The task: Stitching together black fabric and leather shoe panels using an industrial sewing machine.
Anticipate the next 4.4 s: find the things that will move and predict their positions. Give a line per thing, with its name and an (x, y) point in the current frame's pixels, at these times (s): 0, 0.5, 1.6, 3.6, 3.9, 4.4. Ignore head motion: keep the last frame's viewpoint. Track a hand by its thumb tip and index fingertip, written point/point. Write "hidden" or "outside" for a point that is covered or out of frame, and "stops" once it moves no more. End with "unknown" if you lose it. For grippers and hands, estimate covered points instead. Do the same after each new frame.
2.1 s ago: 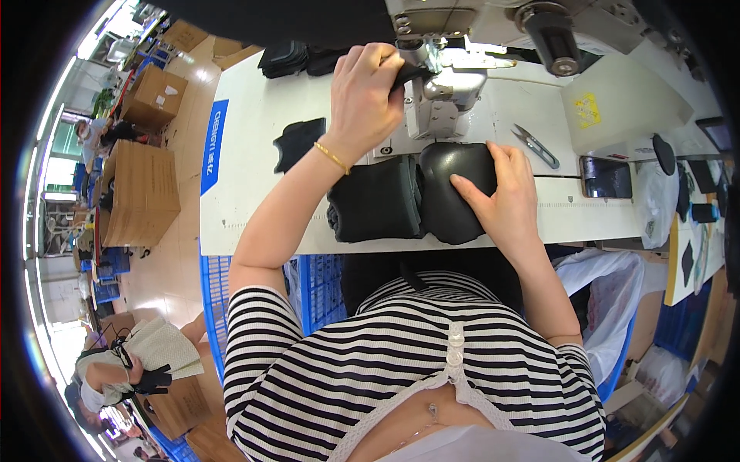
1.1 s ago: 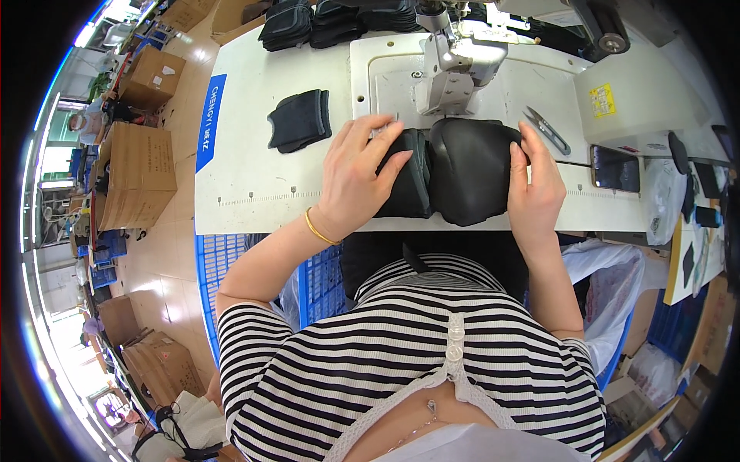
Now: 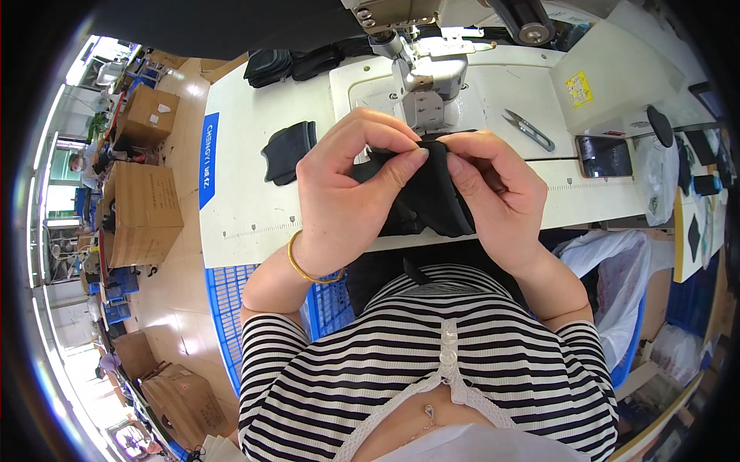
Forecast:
black fabric shoe panel: (423, 187) (423, 177) (405, 153) (394, 124) (393, 118) (394, 115)
black leather shoe panel: (456, 199) (448, 185) hidden (406, 175) (402, 169) (402, 166)
left hand: (416, 157)/(409, 149) (421, 144)/(409, 140) (392, 113)/(387, 102) (392, 69)/(389, 63) (389, 62)/(383, 55) (386, 66)/(384, 58)
right hand: (448, 161)/(442, 146) (447, 150)/(444, 141) (450, 159)/(447, 152) (443, 122)/(430, 123) (442, 117)/(429, 119) (443, 126)/(429, 133)

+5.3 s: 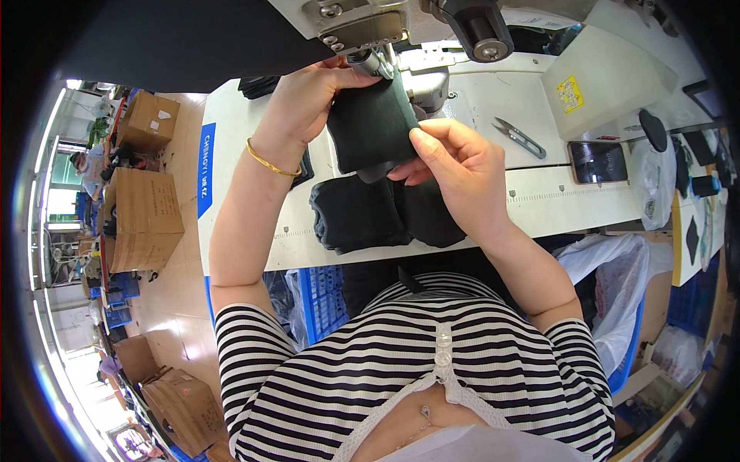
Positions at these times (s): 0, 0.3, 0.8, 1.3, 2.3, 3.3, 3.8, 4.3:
black fabric shoe panel: (370, 125) (367, 120) (364, 107) (381, 107) (384, 95) (381, 90) (375, 88) (378, 83)
black leather shoe panel: (373, 173) (368, 164) (361, 148) hidden hidden hidden hidden hidden
left hand: (369, 73)/(367, 58) (354, 68)/(366, 58) (348, 55)/(348, 49) (390, 126)/(381, 97) (389, 138)/(399, 115) (376, 124)/(393, 111) (371, 110)/(386, 95) (372, 97)/(379, 80)
right hand: (417, 135)/(404, 136) (411, 125)/(400, 128) (405, 109)/(393, 110) (412, 122)/(402, 115) (424, 112)/(411, 127) (413, 113)/(405, 129) (412, 108)/(400, 121) (412, 116)/(399, 125)

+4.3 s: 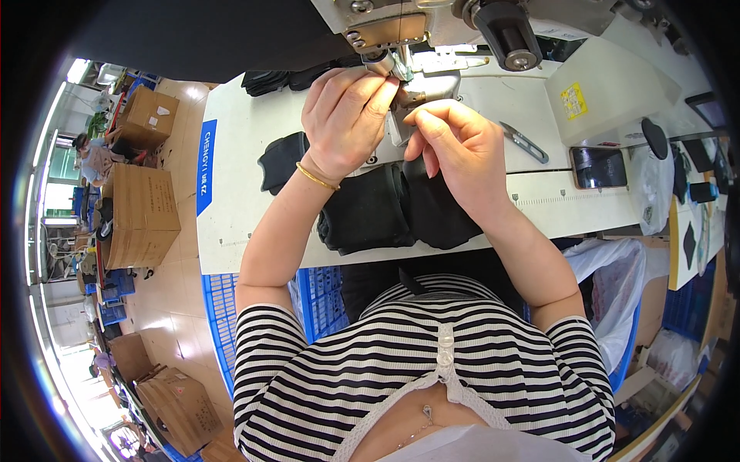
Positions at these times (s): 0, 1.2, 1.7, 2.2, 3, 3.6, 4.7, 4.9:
black fabric shoe panel: (395, 83) (394, 84) (377, 97) (288, 162) (273, 161) stops
black fabric shoe panel: (365, 210) (365, 210) (365, 210) (365, 210) (381, 207) (405, 215) (410, 197) (402, 172)
black leather shoe panel: (441, 208) (441, 208) (441, 208) (441, 208) (434, 195) (417, 168) (437, 201) (430, 201)
left hand: (383, 97)/(392, 80) (382, 91)/(387, 78) (375, 97)/(368, 74) (272, 162)/(275, 135) (372, 182)/(381, 168) (386, 191)/(387, 175) (412, 160)/(408, 148) (394, 141)/(390, 129)
right hand: (423, 117)/(409, 126) (416, 128)/(405, 137) (439, 151)/(457, 128) (450, 172)/(467, 141) (473, 155)/(476, 148) (448, 168)/(446, 152) (433, 162)/(430, 154) (438, 168)/(434, 158)

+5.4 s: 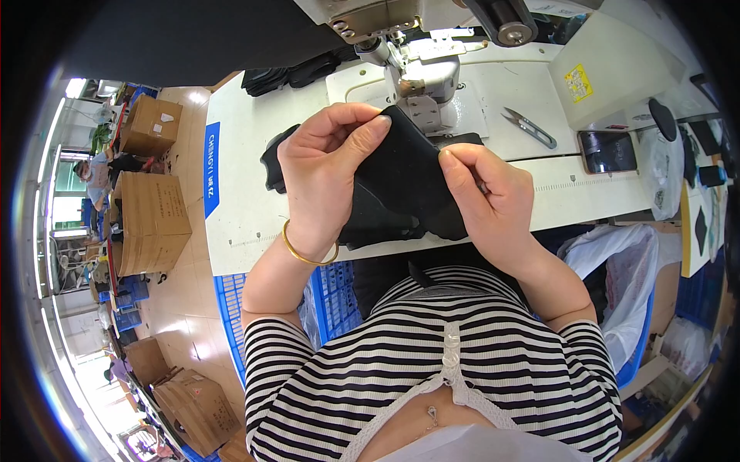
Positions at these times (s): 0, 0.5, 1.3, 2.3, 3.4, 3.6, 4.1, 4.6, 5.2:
black fabric shoe panel: (401, 162) (390, 142) (385, 127) (384, 118) (378, 105) (374, 99) (393, 98) (398, 86) (393, 85)
black leather shoe panel: (419, 195) (404, 198) (393, 182) (397, 170) (377, 152) (373, 146) hidden hidden hidden
left hand: (382, 124)/(376, 111) (384, 91)/(384, 84) (383, 76)/(377, 65) (379, 71)/(376, 61) (361, 53)/(366, 34) (353, 41)/(362, 24) (405, 127)/(393, 93) (400, 121)/(403, 105) (400, 140)/(413, 113)
right hand: (444, 164)/(442, 160) (436, 136)/(426, 138) (433, 121)/(421, 123) (435, 134)/(420, 140) (428, 110)/(408, 117) (422, 103)/(404, 110) (423, 106)/(407, 108) (435, 113)/(420, 116) (431, 111)/(423, 126)

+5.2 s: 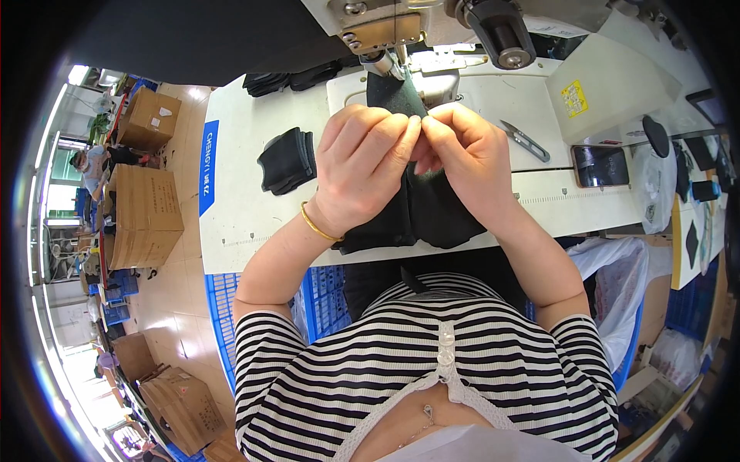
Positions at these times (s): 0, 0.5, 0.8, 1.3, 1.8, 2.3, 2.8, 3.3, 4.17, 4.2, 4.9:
black fabric shoe panel: (394, 95) (392, 97) (393, 93) (396, 86) (393, 85) (391, 84) (390, 87) (390, 85) (274, 163) stops
black fabric shoe panel: (380, 223) (380, 223) (380, 223) (380, 223) (380, 223) (380, 223) (380, 223) (380, 223) (380, 223) (380, 223) (409, 222)
black leather shoe panel: (443, 210) (443, 210) (443, 210) (443, 210) (443, 210) (443, 210) (443, 210) (443, 210) (443, 210) (428, 204) (396, 179)
left hand: (399, 149)/(413, 123) (391, 151)/(406, 123) (384, 129)/(403, 116) (380, 121)/(393, 96) (379, 97)/(390, 79) (380, 92)/(388, 79) (381, 89)/(389, 78) (379, 90)/(391, 80) (318, 179)/(310, 154) (344, 182)/(335, 156) (397, 198)/(394, 186)
right hand: (430, 122)/(421, 135) (425, 124)/(421, 143) (422, 119)/(416, 136) (421, 111)/(407, 125) (419, 121)/(405, 133) (418, 132)/(408, 143) (446, 173)/(470, 137) (445, 175)/(469, 143) (460, 174)/(473, 138) (464, 175)/(475, 138) (451, 168)/(448, 152)

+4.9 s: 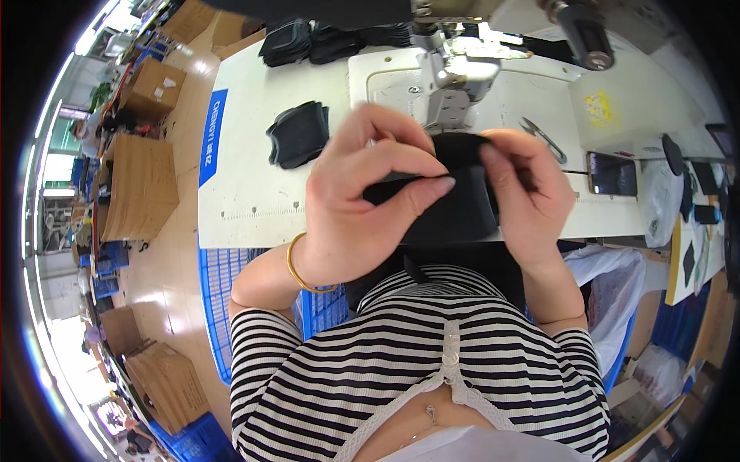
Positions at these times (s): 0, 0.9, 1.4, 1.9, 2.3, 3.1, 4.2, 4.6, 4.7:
black fabric shoe panel: (445, 206) (454, 186) (438, 157) (437, 148) (427, 119) (419, 108) (415, 95) (415, 83) (410, 80)
black leather shoe panel: (466, 154) (493, 194) (502, 169) (467, 171) (443, 173) (433, 157) (423, 142) (419, 127) (413, 122)
left hand: (432, 179)/(433, 166) (453, 150)/(452, 136) (424, 116)/(420, 102) (420, 105)/(416, 93) (426, 68)/(428, 61) (418, 55)/(412, 43) (403, 45)/(405, 34) (395, 23)/(400, 10) (387, 15)/(396, 6)
right hand: (486, 156)/(485, 139) (478, 158)/(472, 150) (474, 169)/(472, 157) (475, 158)/(470, 155) (474, 121)/(459, 121) (470, 111)/(456, 110) (463, 117)/(448, 116) (460, 101)/(444, 105) (459, 97)/(442, 98)

